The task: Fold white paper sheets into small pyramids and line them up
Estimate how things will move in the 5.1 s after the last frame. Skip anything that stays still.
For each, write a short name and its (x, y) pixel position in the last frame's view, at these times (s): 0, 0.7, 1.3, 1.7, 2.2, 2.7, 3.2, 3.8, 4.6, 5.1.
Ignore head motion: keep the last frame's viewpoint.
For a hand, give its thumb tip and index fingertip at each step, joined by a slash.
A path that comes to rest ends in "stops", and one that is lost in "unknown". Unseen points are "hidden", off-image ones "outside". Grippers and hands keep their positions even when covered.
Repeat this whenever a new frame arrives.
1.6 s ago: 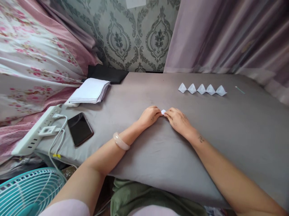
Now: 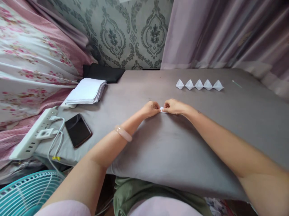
left hand: (160, 110)/(160, 111) (164, 112)/(163, 112) (163, 111)/(161, 112) (164, 108)/(165, 107) (163, 107)/(163, 107) (159, 113)/(161, 110) (158, 113)/(161, 110) (162, 111)/(162, 113) (152, 111)/(158, 112) (152, 114)/(158, 113)
right hand: (162, 111)/(165, 111) (163, 110)/(165, 111) (159, 110)/(163, 117) (164, 104)/(166, 113) (162, 107)/(163, 113) (162, 115)/(160, 111) (163, 113)/(162, 112) (164, 112)/(162, 114) (170, 114)/(167, 113) (171, 114)/(165, 113)

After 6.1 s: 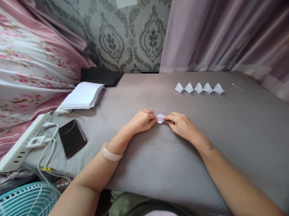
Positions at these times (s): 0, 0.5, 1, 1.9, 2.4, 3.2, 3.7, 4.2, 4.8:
left hand: (158, 120)/(157, 122) (158, 120)/(154, 124) (153, 113)/(152, 111) (159, 117)/(161, 114) (162, 116)/(163, 117) (158, 118)/(158, 122) (163, 119)/(165, 118) (160, 116)/(162, 113) (155, 113)/(156, 108)
right hand: (168, 121)/(163, 121) (167, 123)/(163, 124) (159, 124)/(155, 120) (163, 118)/(159, 117) (164, 115)/(161, 118) (162, 118)/(160, 120) (164, 115)/(162, 117) (162, 115)/(159, 116) (156, 120)/(156, 118)

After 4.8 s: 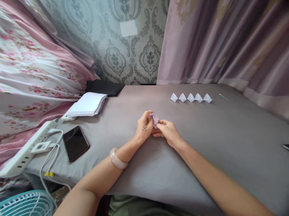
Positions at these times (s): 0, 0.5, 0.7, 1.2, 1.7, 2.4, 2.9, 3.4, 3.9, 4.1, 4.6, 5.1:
small folded white paper pyramid: (155, 120) (157, 120) (158, 121) (157, 122) (157, 124) (151, 120) (148, 123) (151, 121) (149, 121) (148, 121) (147, 122) (162, 103)
left hand: (153, 117)/(154, 113) (154, 119)/(155, 117) (154, 120)/(157, 117) (153, 122)/(157, 119) (152, 123)/(156, 121) (151, 113)/(152, 116) (148, 112)/(150, 113) (150, 118)/(151, 115) (151, 119)/(151, 118) (149, 119)/(149, 118) (145, 117)/(148, 116) (139, 107)/(145, 110)
right hand: (155, 124)/(155, 122) (161, 121)/(159, 121) (162, 122)/(160, 124) (162, 124)/(160, 125) (161, 125)/(158, 124) (154, 127)/(152, 127) (150, 131)/(148, 132) (152, 129)/(151, 130) (150, 132)/(150, 135) (150, 131)/(150, 132) (150, 129)/(149, 132) (163, 109)/(161, 109)

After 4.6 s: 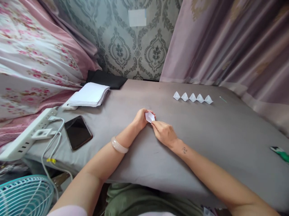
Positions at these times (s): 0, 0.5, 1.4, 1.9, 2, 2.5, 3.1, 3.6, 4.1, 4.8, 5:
small folded white paper pyramid: (150, 117) (165, 101) (169, 94) stops
left hand: (149, 112)/(152, 111) (143, 102)/(150, 106) (144, 104)/(151, 107) (151, 108)/(152, 110) (152, 109)/(153, 111) (147, 122)/(144, 121) (123, 116)/(121, 116) (81, 101)/(82, 97) (95, 94)/(91, 90) (100, 97)/(92, 92) (100, 97)/(92, 91)
right hand: (154, 125)/(152, 127) (167, 106)/(164, 106) (171, 98)/(171, 94) (165, 119)/(162, 119) (165, 120)/(162, 120) (166, 121)/(163, 122) (166, 121)/(162, 121) (164, 121)/(162, 120) stops

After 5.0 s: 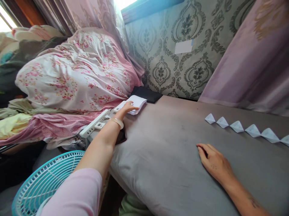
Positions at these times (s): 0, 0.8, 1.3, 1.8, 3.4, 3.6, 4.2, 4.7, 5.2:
white paper sheet: (136, 101) (136, 100) (137, 99) (136, 102) (194, 142) (194, 139) (192, 141) (191, 141) (195, 140)
left hand: (138, 108)/(134, 103) (134, 104)/(134, 106) (134, 103)/(133, 104) (137, 106)/(136, 106) (173, 146)/(174, 139) unknown
right hand: (199, 149)/(196, 147) (200, 148)/(196, 147) (200, 148)/(196, 147) (199, 148)/(196, 147) (201, 152)/(200, 148) (203, 149)/(205, 153) (207, 149)/(212, 158) (207, 151)/(199, 149) (210, 152)/(202, 149)

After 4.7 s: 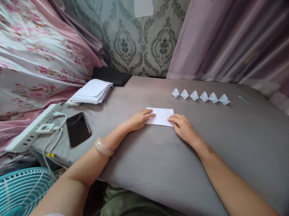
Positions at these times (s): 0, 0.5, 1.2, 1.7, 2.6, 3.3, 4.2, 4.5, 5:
left hand: (149, 120)/(156, 116) (164, 124)/(165, 122) (156, 116)/(158, 115) (155, 123)/(157, 123) (156, 117)/(154, 121) (156, 117)/(154, 121) (156, 118)/(154, 121) (156, 118)/(154, 121) (156, 118)/(159, 119)
right hand: (172, 122)/(166, 121) (174, 122)/(168, 121) (171, 119)/(174, 113) (175, 121)/(172, 123) (174, 118)/(176, 123) (173, 119)/(176, 123) (173, 119)/(176, 124) (173, 120)/(176, 124) (172, 121)/(167, 121)

